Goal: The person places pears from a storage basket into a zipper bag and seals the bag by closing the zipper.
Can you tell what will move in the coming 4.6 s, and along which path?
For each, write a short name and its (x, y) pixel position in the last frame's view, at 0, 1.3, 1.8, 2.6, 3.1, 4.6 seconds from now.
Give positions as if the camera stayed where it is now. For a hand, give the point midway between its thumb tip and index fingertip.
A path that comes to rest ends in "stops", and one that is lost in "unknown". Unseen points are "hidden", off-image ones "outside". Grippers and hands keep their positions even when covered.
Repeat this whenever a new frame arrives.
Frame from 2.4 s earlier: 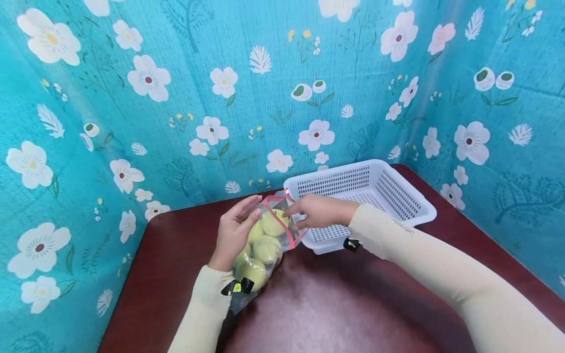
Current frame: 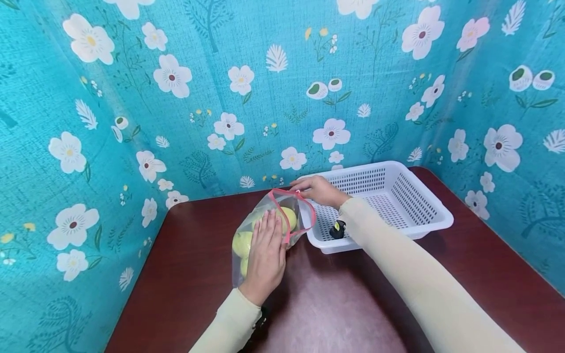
clear Mickey zipper bag of pears: (267, 235) (253, 227) (259, 229) (267, 235) (272, 241) (278, 244)
left hand: (289, 228) (220, 201) (216, 199) (218, 204) (221, 216) (233, 222)
right hand: (299, 193) (290, 194) (298, 198) (320, 202) (325, 202) (329, 208)

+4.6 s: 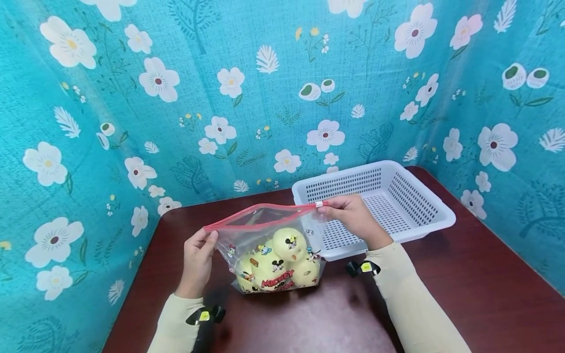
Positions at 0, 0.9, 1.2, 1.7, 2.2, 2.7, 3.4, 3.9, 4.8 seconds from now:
left hand: (225, 228) (260, 212) (303, 216) (318, 211) (324, 207) (326, 207) (321, 208) (319, 207) (315, 207)

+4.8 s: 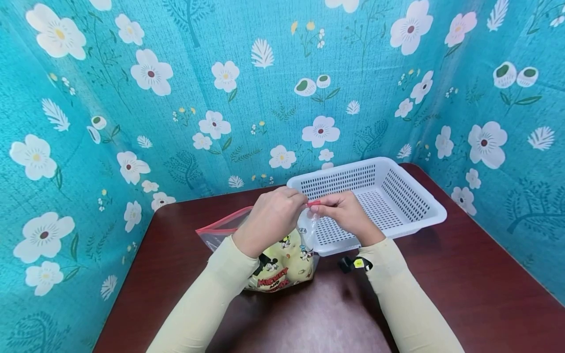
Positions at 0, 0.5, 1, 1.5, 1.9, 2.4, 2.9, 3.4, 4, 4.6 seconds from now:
left hand: (310, 204) (308, 205) (306, 206) (305, 207) (303, 208) (301, 208) (299, 210) (297, 210) stops

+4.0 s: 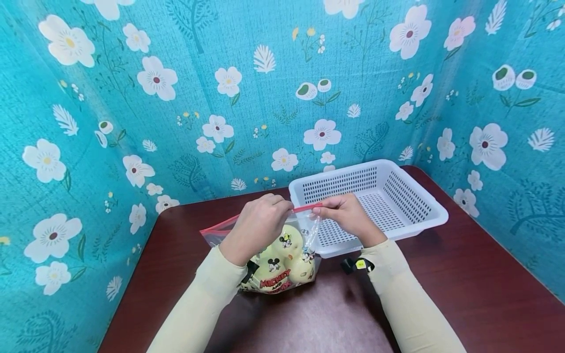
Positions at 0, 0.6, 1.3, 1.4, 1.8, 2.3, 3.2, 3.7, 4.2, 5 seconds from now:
left hand: (297, 212) (295, 213) (292, 213) (291, 213) (288, 214) (284, 215) (279, 216) (277, 217) (274, 218) (268, 218)

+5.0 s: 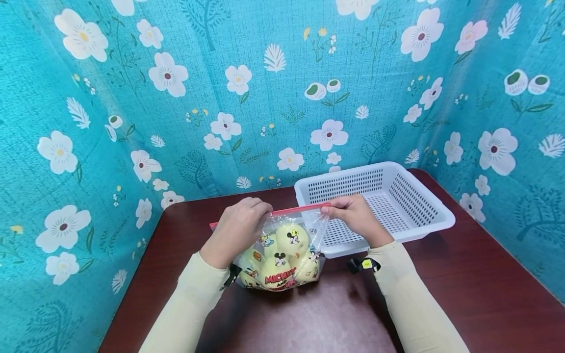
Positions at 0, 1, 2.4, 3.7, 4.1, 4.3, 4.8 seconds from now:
left hand: (276, 217) (269, 217) (262, 220) (254, 220) (251, 222) (249, 221) (246, 222)

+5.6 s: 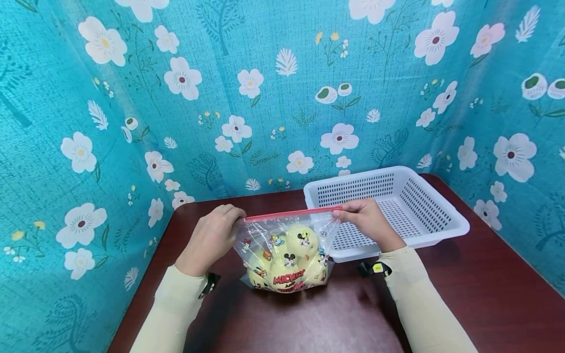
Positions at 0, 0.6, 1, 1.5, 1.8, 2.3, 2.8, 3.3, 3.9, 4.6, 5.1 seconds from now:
clear Mickey zipper bag of pears: (287, 250) (286, 250) (286, 251) (286, 250) (285, 250) (286, 250) (284, 248) (272, 253) (264, 287) (263, 261) (262, 262)
left hand: (250, 224) (245, 223) (242, 224) (240, 225) (238, 225) (236, 224) (233, 221) (221, 229) (202, 257) (219, 217) (223, 213)
right hand: (338, 215) (338, 215) (338, 214) (338, 215) (338, 215) (339, 215) (340, 213) (331, 220) (332, 249) (311, 211) unknown

